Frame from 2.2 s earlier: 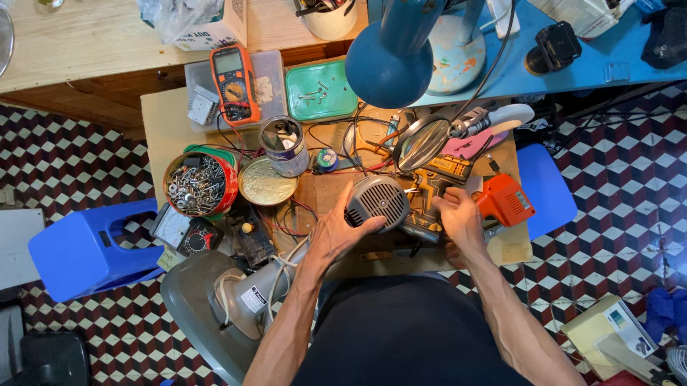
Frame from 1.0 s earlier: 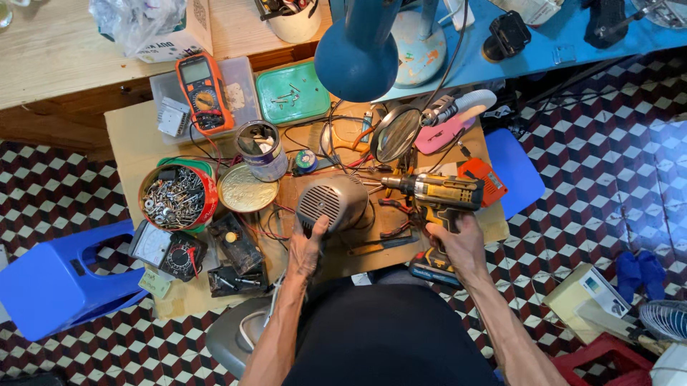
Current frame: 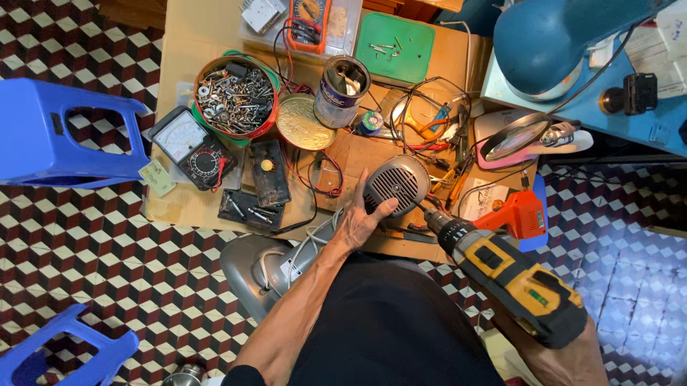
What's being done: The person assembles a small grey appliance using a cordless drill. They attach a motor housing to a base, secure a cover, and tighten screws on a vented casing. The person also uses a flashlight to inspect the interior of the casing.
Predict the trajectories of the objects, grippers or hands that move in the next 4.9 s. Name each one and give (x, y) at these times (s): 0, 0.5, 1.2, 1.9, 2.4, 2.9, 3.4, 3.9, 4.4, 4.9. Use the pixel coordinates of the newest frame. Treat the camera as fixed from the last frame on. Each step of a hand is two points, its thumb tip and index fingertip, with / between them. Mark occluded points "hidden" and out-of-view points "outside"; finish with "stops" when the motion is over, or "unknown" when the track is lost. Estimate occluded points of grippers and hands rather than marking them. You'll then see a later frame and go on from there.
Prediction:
yellow and black cordless drill: (513, 284) (522, 250) (517, 239) (450, 222) (431, 184) (405, 183) (350, 192) (358, 198) (311, 194) (305, 190)
grey vented motor cover: (397, 186) (402, 186) (404, 184) (398, 183) (391, 183) (385, 178) (413, 183) (405, 183) (397, 183) (393, 184)
grey fan stand with base and motor: (295, 263) (300, 261) (302, 258) (298, 257) (301, 255) (304, 250) (307, 249) (308, 245) (301, 248) (297, 249)
left hand: (394, 206)/(364, 168) (401, 208)/(371, 165) (404, 204)/(372, 163) (400, 205)/(369, 163) (395, 200)/(364, 163) (391, 195)/(362, 160) (394, 192)/(383, 168) (387, 192)/(366, 160) (382, 195)/(385, 184) (378, 193)/(381, 183)
right hand: (505, 318)/(492, 293) (529, 295)/(517, 268) (514, 283)/(507, 255) (497, 245)/(437, 168) (468, 209)/(434, 147) (444, 190)/(417, 147) (390, 193)/(361, 149) (404, 193)/(366, 150) (363, 194)/(353, 169) (360, 187)/(348, 163)

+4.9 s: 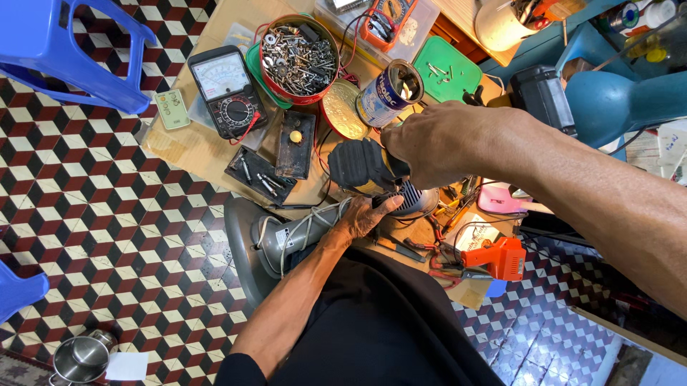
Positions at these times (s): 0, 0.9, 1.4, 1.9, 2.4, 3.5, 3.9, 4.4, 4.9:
yellow and black cordless drill: (367, 165) (377, 158) (438, 164) (508, 248) (520, 287) (485, 311) (492, 338) (471, 318) (495, 284)
grey vented motor cover: (411, 198) (409, 195) (401, 192) (432, 204) (425, 213) (439, 214) (447, 212) (445, 212) (442, 209)
grey fan stand with base and motor: (298, 233) (298, 235) (285, 232) (305, 191) (307, 169) (336, 185) (348, 178) (349, 175) (341, 178)
left hand: (399, 201)/(396, 196) (386, 230)/(366, 190) (360, 218)/(364, 194) (376, 204)/(389, 194) (381, 195)/(390, 189) (420, 243)/(446, 190) (429, 247)/(458, 189) (434, 244)/(457, 190) (431, 238)/(450, 186)
right hand: (427, 175)/(415, 154) (438, 170)/(425, 157) (493, 192)/(483, 172) (508, 280)/(513, 250) (503, 308)/(508, 285) (476, 344)/(476, 330) (460, 347)/(471, 325) (455, 340)/(472, 311) (481, 294)/(496, 268)

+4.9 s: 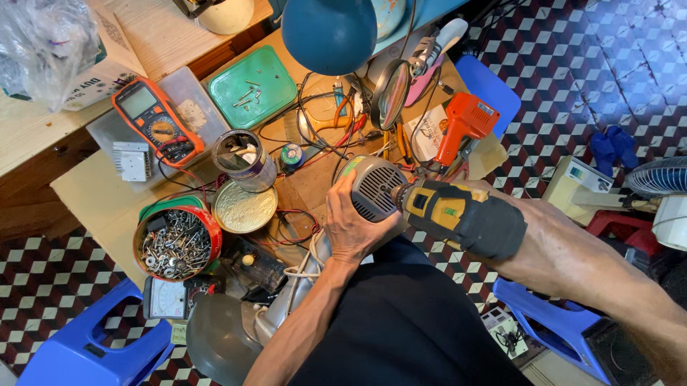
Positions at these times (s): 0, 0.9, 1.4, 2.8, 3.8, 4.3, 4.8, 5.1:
yellow and black cordless drill: (467, 220) (468, 198) (459, 195) (478, 216) (442, 191) (444, 177) (504, 197) (549, 203)
grey fan stand with base and motor: (292, 298) (288, 299) (287, 299) (287, 301) (277, 308) (277, 314) (279, 317) (288, 313)
right hand: (467, 248)/(454, 201) (471, 238)/(474, 210) (470, 232)/(470, 208) (456, 252)/(452, 217) (463, 228)/(450, 193) (450, 218)/(433, 200) (478, 237)/(477, 198) (518, 219)/(511, 203)

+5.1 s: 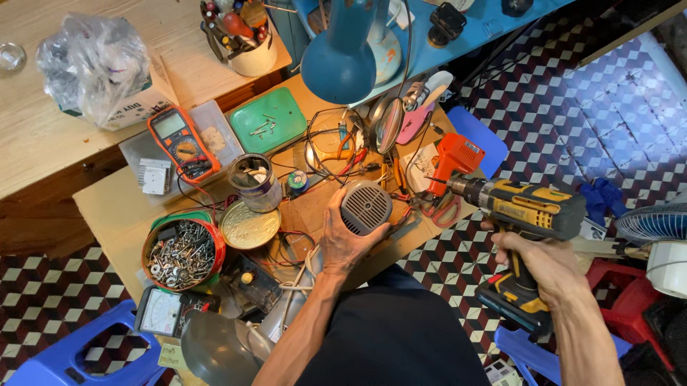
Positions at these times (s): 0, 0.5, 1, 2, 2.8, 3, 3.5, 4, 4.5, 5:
yellow and black cordless drill: (523, 225) (426, 173) (402, 179) (397, 170) stops
grey vented motor cover: (364, 207) (362, 201) (353, 204) (362, 208) (362, 194) (356, 178) (339, 205) (345, 211) (264, 222) (318, 210)
grey fan stand with base and motor: (281, 314) (292, 304) (281, 302) (281, 318) (276, 325) stops
left hand: (387, 227)/(342, 188) (386, 221)/(340, 185) (375, 221)/(326, 182) (346, 248)/(319, 208) (361, 245)/(357, 233) (323, 220)/(319, 205) (288, 228)/(299, 200) (291, 227)/(294, 209) (269, 252)/(266, 247) (288, 230)/(297, 225)
right hand: (496, 239)/(490, 226) (414, 179)/(408, 173) (400, 194)/(407, 184) (360, 236)/(369, 172) (379, 175)/(347, 176) (372, 170)/(336, 176) (353, 183)/(333, 189) (353, 185)/(343, 187) (340, 198)/(336, 193) (349, 174)/(335, 171)

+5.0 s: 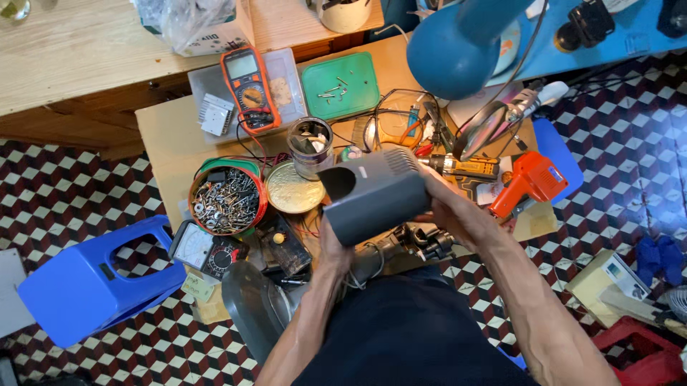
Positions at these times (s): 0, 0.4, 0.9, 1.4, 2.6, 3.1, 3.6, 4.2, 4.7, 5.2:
grey vented motor cover: (376, 195) (539, 237) (544, 247) (459, 225) (397, 148) (416, 125) stops
grey fan stand with base and motor: (295, 297) (315, 295) (311, 291) (312, 305) (271, 258) (267, 265) (270, 271) (287, 294) (256, 307) (261, 252)
open blue tin can: (311, 147) (311, 147) (311, 147) (311, 147) hidden (332, 144) (366, 180) (388, 211) hidden hidden
left hand: (342, 206)/(351, 204) (413, 245)/(408, 226) (401, 258)/(408, 212) (360, 232)/(340, 188) (304, 178)/(290, 154) (296, 179)/(269, 150) (298, 192)/(269, 155) (351, 230)/(333, 183) (366, 247)/(363, 198) (360, 236)/(373, 202)
right hand: (434, 181)/(414, 166) (607, 276)/(581, 230) (545, 266)/(618, 256) (453, 259)/(504, 203) (383, 173)/(410, 114) (338, 130)/(343, 142) (386, 179)/(385, 192) (404, 207)/(403, 204) (441, 207)/(430, 196) (426, 212)/(413, 198)

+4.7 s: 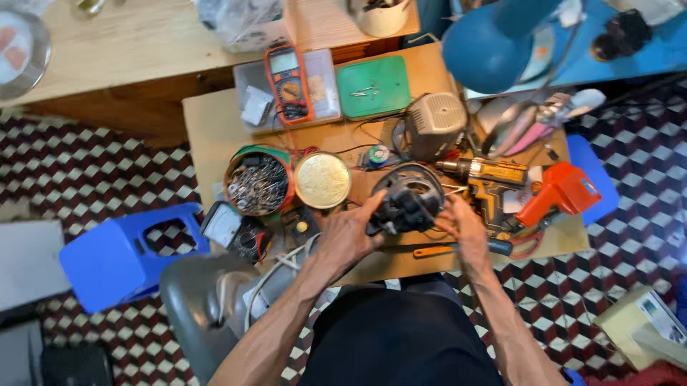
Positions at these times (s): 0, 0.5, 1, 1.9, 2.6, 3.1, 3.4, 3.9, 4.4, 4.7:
grey vented motor cover: (434, 125) (434, 125) (434, 125) (434, 125) (434, 125) (442, 118) (424, 121) (449, 141) (439, 243) (426, 237)
grey fan stand with base and motor: (274, 284) (285, 235) (281, 236) (287, 241) (288, 236) (286, 237) (283, 243) (281, 234) (275, 239) (269, 236)
left hand: (384, 237)/(384, 189) (378, 230)/(394, 197) (378, 218)/(389, 196) (389, 241)/(401, 187) (374, 232)/(399, 186) (384, 238)/(397, 190) (392, 239)/(398, 193) (391, 230)/(392, 197) (384, 242)/(395, 182) (384, 235)/(396, 168)
right hand: (462, 204)/(452, 195) (446, 209)/(434, 196) (439, 214)/(429, 193) (451, 199)/(446, 194) (419, 165)/(419, 164) (419, 131)/(473, 95) (407, 141)/(452, 91) (425, 189)/(516, 124) (424, 271)/(507, 243) (409, 256)/(485, 235)

